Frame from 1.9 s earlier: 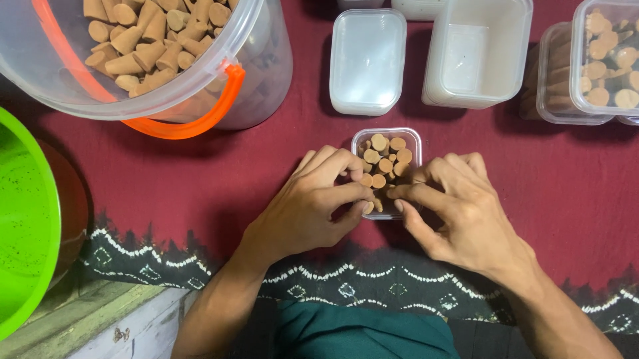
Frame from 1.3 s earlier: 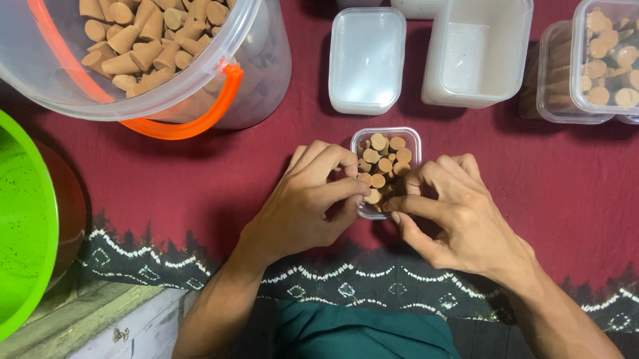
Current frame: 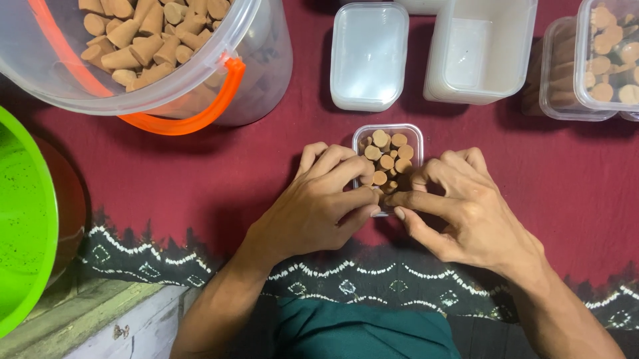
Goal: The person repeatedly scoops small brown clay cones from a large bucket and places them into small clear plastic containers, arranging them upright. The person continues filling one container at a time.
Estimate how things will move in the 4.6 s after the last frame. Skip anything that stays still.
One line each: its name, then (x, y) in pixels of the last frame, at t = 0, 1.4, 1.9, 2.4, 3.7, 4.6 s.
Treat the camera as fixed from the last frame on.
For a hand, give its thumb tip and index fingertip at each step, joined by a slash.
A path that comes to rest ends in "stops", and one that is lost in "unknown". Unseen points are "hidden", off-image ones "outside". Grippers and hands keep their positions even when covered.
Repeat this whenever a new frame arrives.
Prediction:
left hand: (377, 203)/(367, 205) (378, 206)/(366, 215) (365, 201)/(367, 202) (360, 203)/(365, 206) (354, 180)/(357, 181) outside
right hand: (398, 215)/(397, 198) (398, 214)/(397, 204) (400, 212)/(400, 202) (399, 212)/(398, 204) (410, 199)/(405, 188) (267, 106)/(269, 83)

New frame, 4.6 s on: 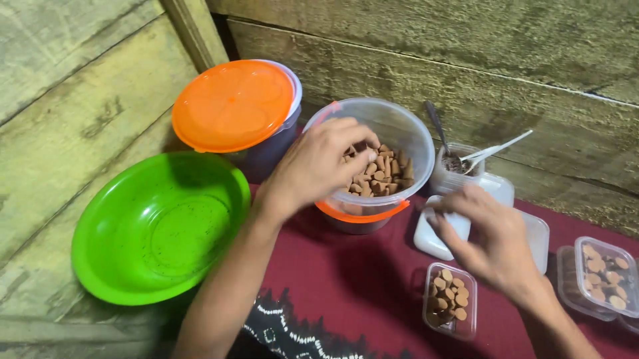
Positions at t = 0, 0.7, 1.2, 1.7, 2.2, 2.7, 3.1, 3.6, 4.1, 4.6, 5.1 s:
brown clay cone: hidden hidden hidden hidden (345, 137) (449, 297) (466, 287) (454, 300) (457, 311) hidden hidden
brown clay cone: hidden hidden hidden hidden (395, 117) (502, 262) (487, 301) (487, 310) (481, 313) (487, 308) (486, 309)
left hand: (371, 154)/(374, 151) (349, 194)/(353, 182) (355, 202)/(345, 192) (352, 196)/(351, 181) (356, 137)/(347, 134) (450, 308)/(458, 286) (467, 298)/(482, 275) (465, 299)/(466, 294) (471, 306)/(470, 300) (469, 305)/(464, 310) (473, 317)/(460, 315)
right hand: (430, 219)/(431, 212) (362, 199)/(374, 188) (371, 189)/(371, 187) (378, 167)/(375, 164) (394, 117)/(396, 106) (499, 273)/(501, 253) (490, 311)/(482, 291) (490, 313)/(484, 305) (484, 315)/(482, 308) (491, 309)/(492, 307) (489, 311)/(491, 308)

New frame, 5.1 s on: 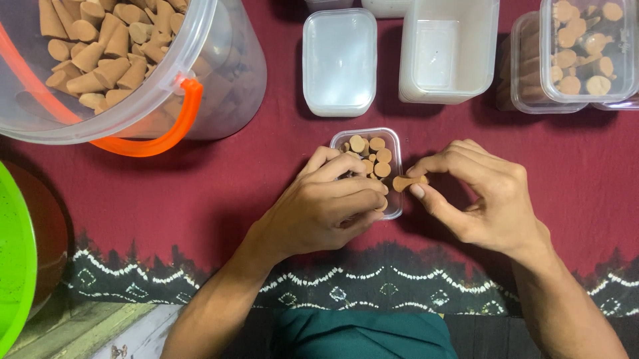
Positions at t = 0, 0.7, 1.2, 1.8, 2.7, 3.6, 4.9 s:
brown clay cone: (407, 182) (416, 182) (414, 183) (410, 199) (404, 195) (388, 199) hidden
left hand: (387, 207)/(370, 210) (388, 211)/(368, 216) (387, 213)/(365, 216) (348, 165)/(356, 162) (346, 161)/(351, 159) (343, 161)/(351, 158) (300, 197)/(309, 188)
right hand: (411, 183)/(414, 177) (426, 187)/(421, 179) (424, 188)/(419, 180) (402, 214)/(400, 184) (398, 212)/(410, 181) (396, 205)/(401, 199) (403, 171)/(391, 159)

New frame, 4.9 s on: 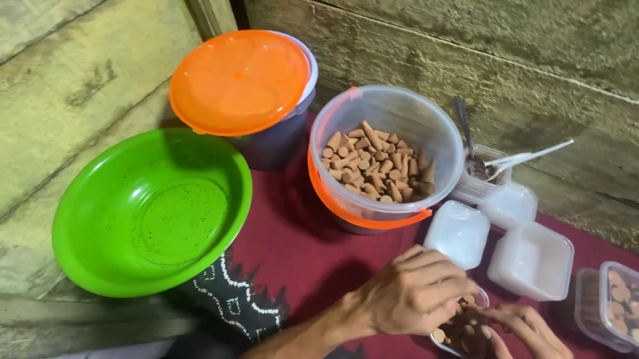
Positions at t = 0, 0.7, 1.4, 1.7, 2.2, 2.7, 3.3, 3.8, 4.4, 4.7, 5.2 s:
brown clay cone: hidden hidden (388, 140) (404, 130) (401, 133) (417, 131) (489, 298) (489, 325) (467, 329) stops
left hand: (454, 293)/(473, 289) (352, 164)/(358, 163) (354, 173)/(354, 165) (362, 149)/(367, 140) (365, 154)/(367, 149) (367, 158)/(376, 152) (475, 292)/(483, 288) (465, 302)/(474, 302) (467, 299)/(470, 300) stops
right hand: (486, 323)/(481, 309) (383, 201)/(382, 186) (394, 141)/(392, 129) (403, 133)/(404, 119) (406, 147)/(404, 138) (415, 141)/(413, 136) (487, 303)/(489, 287) (489, 332)/(494, 315) (465, 334)/(469, 331) stops

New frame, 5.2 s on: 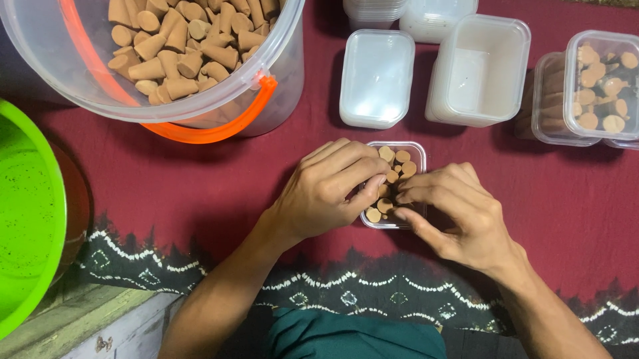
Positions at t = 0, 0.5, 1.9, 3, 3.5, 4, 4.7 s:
left hand: (385, 171)/(387, 170) (379, 168)/(382, 168) (376, 164)/(382, 162) (393, 162)/(395, 158) (369, 165)/(404, 137) (398, 164)/(401, 163) (390, 174)/(396, 168)
right hand: (397, 210)/(401, 202) (413, 209)/(405, 208) (395, 203)/(399, 170) (402, 198)/(401, 176) (402, 201)/(402, 175) (405, 200)/(405, 178) (409, 198)/(409, 173)

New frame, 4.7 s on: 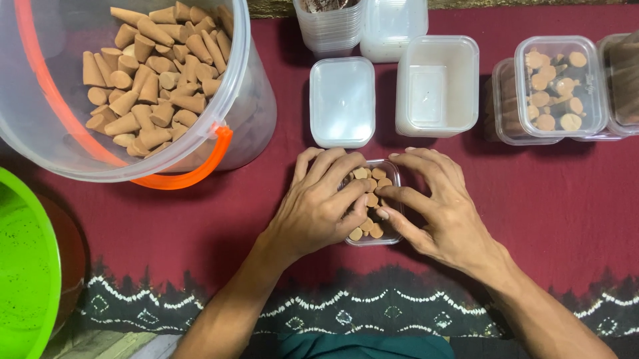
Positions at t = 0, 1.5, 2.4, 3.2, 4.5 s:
left hand: (361, 192)/(366, 186) (360, 213)/(359, 179) (362, 223)/(361, 192) (357, 215)/(347, 210) (366, 225)/(361, 194)
right hand: (382, 213)/(380, 189) (387, 210)/(386, 195) (379, 219)/(391, 193) (385, 212)/(391, 198) (383, 219)/(378, 205)

